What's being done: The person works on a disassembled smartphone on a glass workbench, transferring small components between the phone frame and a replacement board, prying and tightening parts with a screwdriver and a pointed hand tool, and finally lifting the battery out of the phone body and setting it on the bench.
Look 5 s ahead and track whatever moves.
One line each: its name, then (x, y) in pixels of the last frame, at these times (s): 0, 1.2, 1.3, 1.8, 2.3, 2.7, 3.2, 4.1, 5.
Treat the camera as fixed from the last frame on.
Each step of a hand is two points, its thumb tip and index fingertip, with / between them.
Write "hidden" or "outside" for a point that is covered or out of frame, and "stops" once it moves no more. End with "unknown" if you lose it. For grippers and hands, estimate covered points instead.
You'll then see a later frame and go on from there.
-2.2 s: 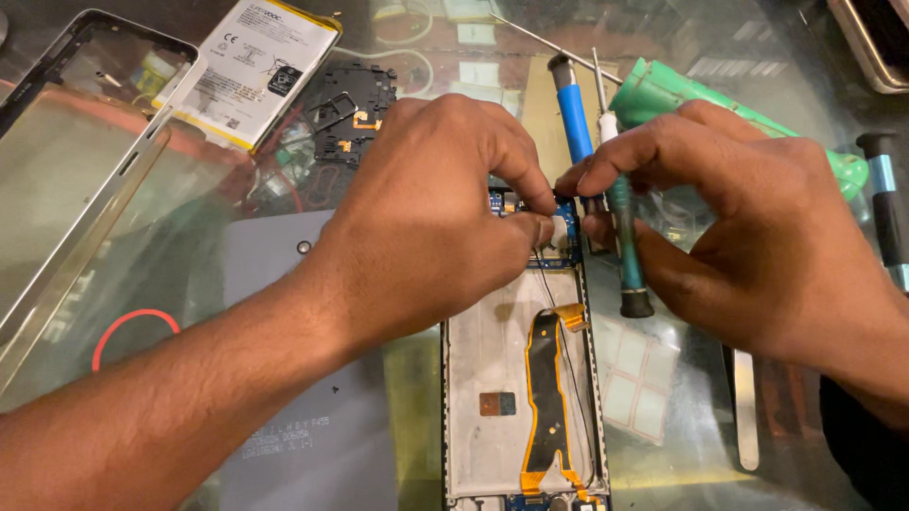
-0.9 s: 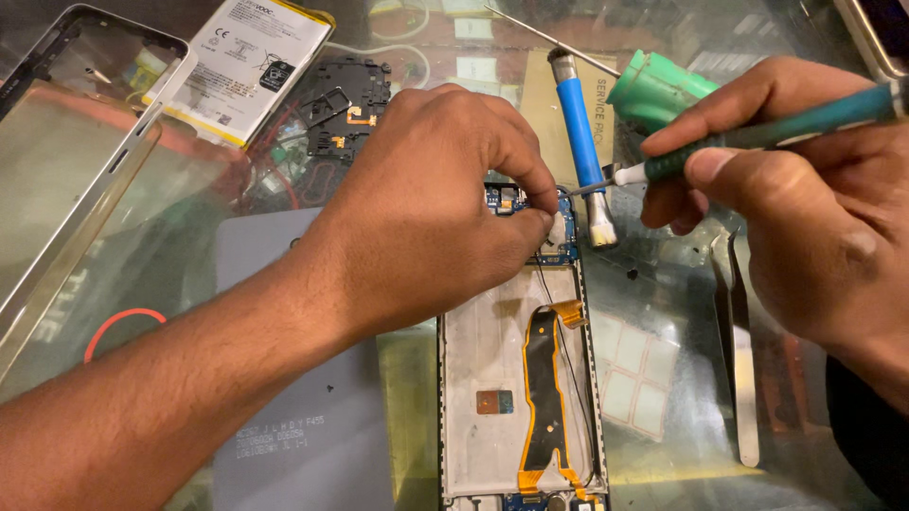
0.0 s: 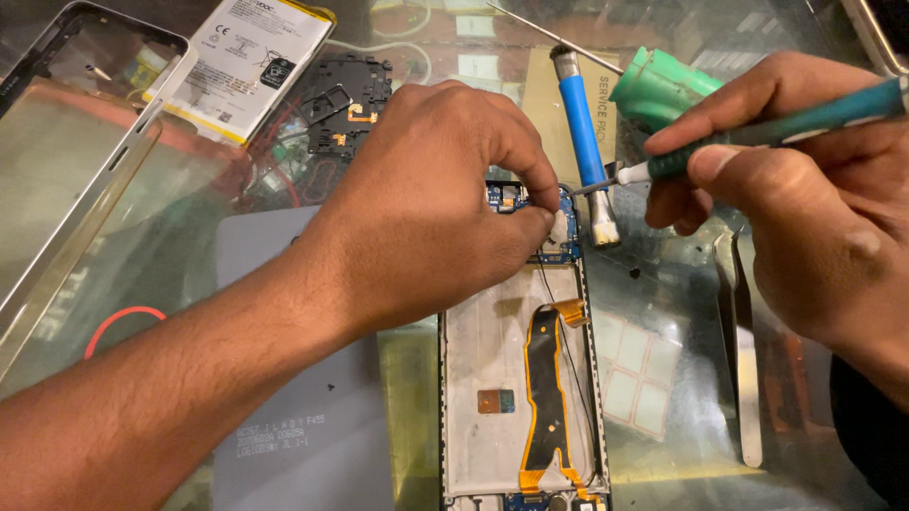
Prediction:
left hand: (539, 215)/(536, 211) (545, 224)/(533, 199) (544, 225)/(527, 199) (545, 228)/(537, 206) (551, 231)/(535, 203) (553, 229)/(531, 203) (549, 231)/(549, 210) (545, 228)/(557, 217) (548, 226)/(555, 217)
right hand: (727, 148)/(673, 146) (733, 162)/(690, 147) (733, 162)/(687, 149) (728, 165)/(682, 154) (728, 160)/(684, 153) (727, 164)/(682, 154) (728, 165)/(683, 157) (727, 162)/(681, 152) (734, 165)/(691, 152)

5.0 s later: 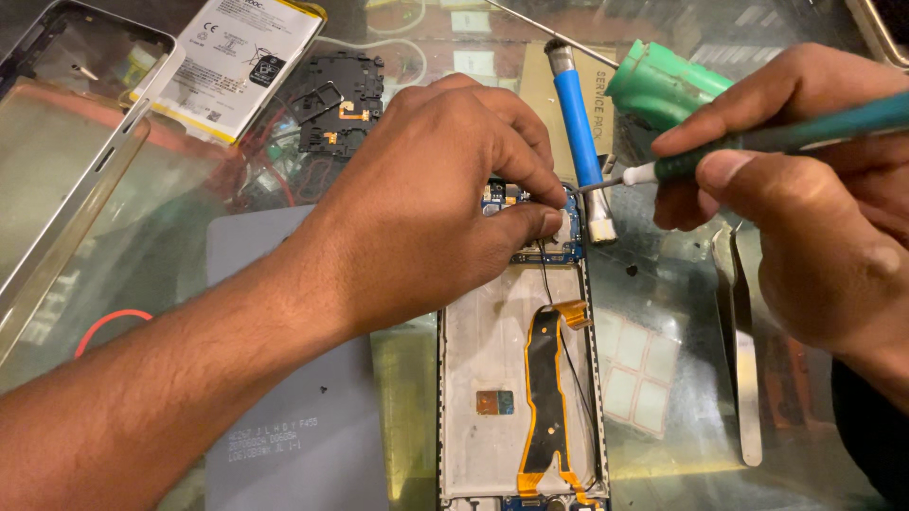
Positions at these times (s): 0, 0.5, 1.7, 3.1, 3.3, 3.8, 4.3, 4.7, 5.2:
green precision screwdriver: (767, 139) (763, 141) (660, 105) (714, 89) (734, 70) (671, 182) (633, 191) stops
left hand: (544, 223)/(551, 214) (545, 223)/(549, 214) (537, 225)/(544, 221) (531, 213)/(540, 203) (530, 216)/(541, 195) (552, 226)/(547, 198) (565, 212)/(554, 183) (561, 211)/(563, 186) (550, 213)/(583, 202)
right hand: (731, 159)/(687, 146) (732, 163)/(691, 157) (624, 161)/(649, 57) (654, 134)/(700, 54) (702, 144)/(753, 72) (664, 214)/(665, 187) (680, 338)/(692, 326) (597, 439)/(603, 398) (590, 438)/(599, 392)

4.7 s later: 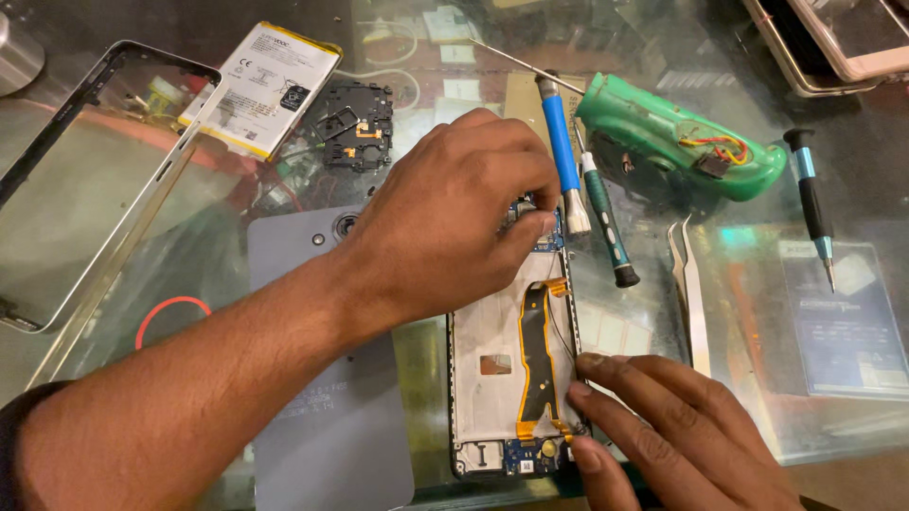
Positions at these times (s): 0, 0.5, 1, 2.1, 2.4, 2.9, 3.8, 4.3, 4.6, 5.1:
left hand: (543, 224)/(544, 203) (534, 226)/(562, 216) (537, 243)/(544, 234) (542, 227)/(541, 220) (538, 226)/(543, 212) (530, 217)/(540, 207) (529, 217)/(531, 205) (525, 227)/(534, 202) (527, 219)/(521, 206) (525, 221)/(514, 207)
right hand: (583, 425)/(586, 386) (576, 424)/(583, 381) (593, 435)/(598, 419) (583, 446)/(596, 416) (578, 456)/(591, 415) (579, 461)/(603, 407) (578, 485)/(588, 429) (574, 478)/(586, 430) (568, 467)/(581, 427) (569, 471)/(589, 409)

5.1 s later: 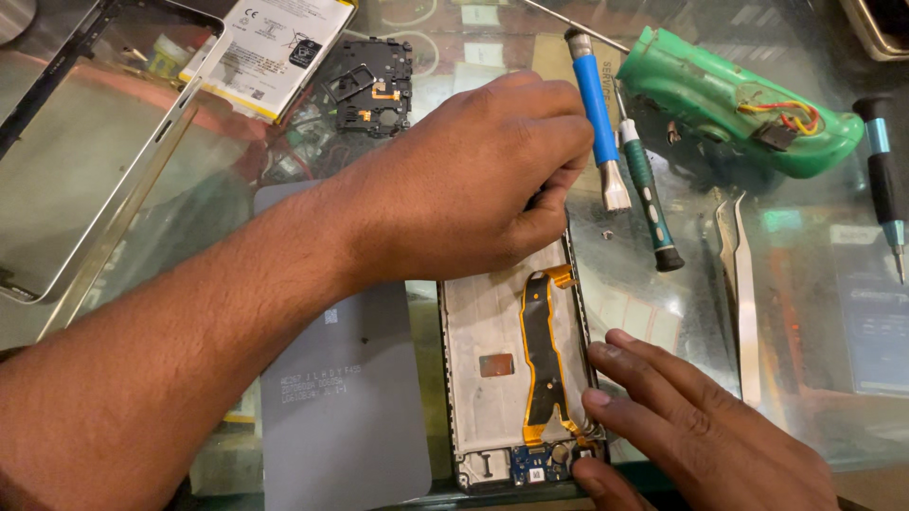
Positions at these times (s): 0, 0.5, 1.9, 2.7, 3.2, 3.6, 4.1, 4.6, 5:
thin black antenna cable: (584, 324) (583, 323) (584, 323) (578, 321) (572, 307) stops
left hand: (551, 195)/(540, 179) (555, 190)/(548, 174) (557, 191)/(558, 165) (555, 200)/(565, 175) (550, 199)/(565, 168) (551, 193)/(566, 161) (548, 181)/(562, 152) stops
right hand: (584, 460)/(609, 397) (574, 453)/(603, 388) (579, 448)/(593, 397) (580, 452)/(587, 378) (612, 435)/(582, 364) (617, 417)/(584, 361) (568, 448)/(585, 359) (570, 439)/(576, 371) (572, 441)/(564, 363)

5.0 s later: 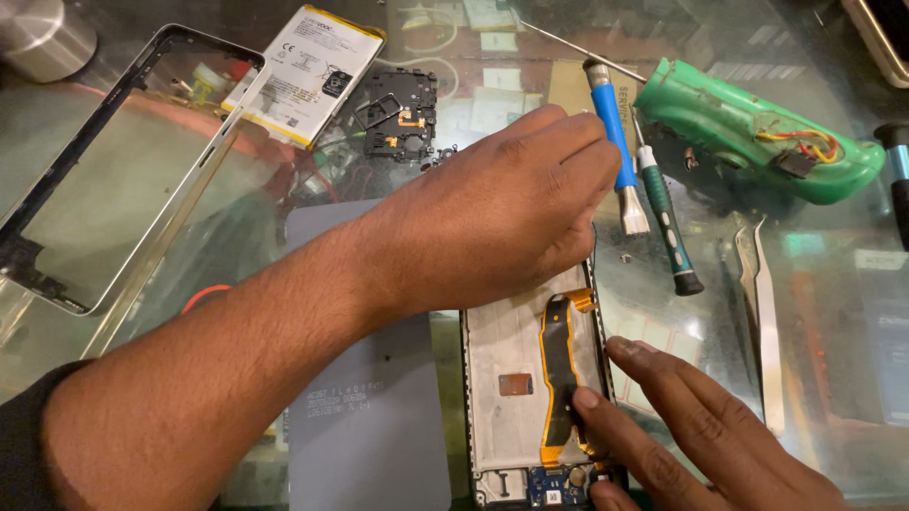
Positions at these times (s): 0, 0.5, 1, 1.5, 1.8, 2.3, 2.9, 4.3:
left hand: (572, 216)/(591, 185) (572, 224)/(595, 188) (566, 252)/(576, 256) (591, 236)/(593, 237) (587, 227)/(591, 232) (592, 228)/(592, 233) (592, 228)/(601, 228) (589, 232)/(593, 225)
right hand: (595, 470)/(588, 392) (602, 471)/(600, 387) (603, 467)/(638, 383) (595, 459)/(613, 377) (608, 464)/(605, 399) (608, 467)/(610, 404) (606, 473)/(619, 440) (620, 492)/(618, 445)

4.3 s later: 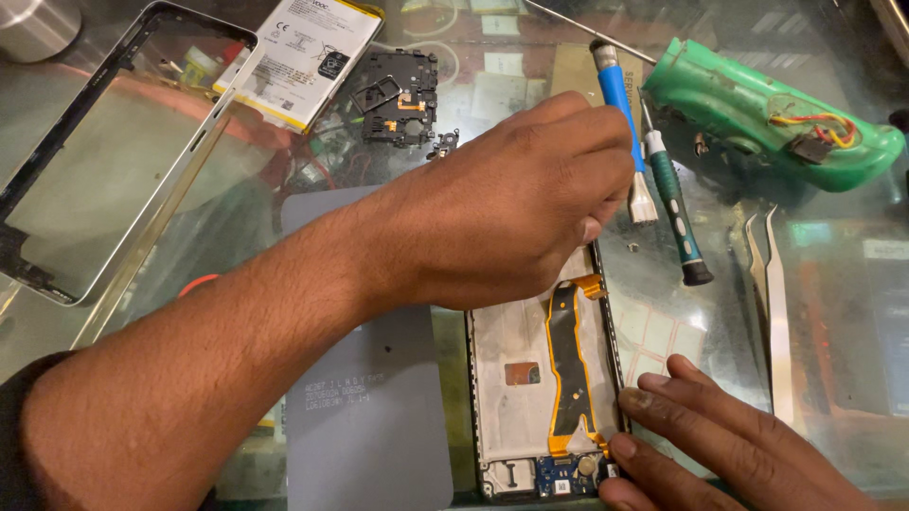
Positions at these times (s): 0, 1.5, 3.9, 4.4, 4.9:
left hand: (592, 221)/(596, 213) (558, 224)/(548, 207) (571, 212)/(553, 196) stops

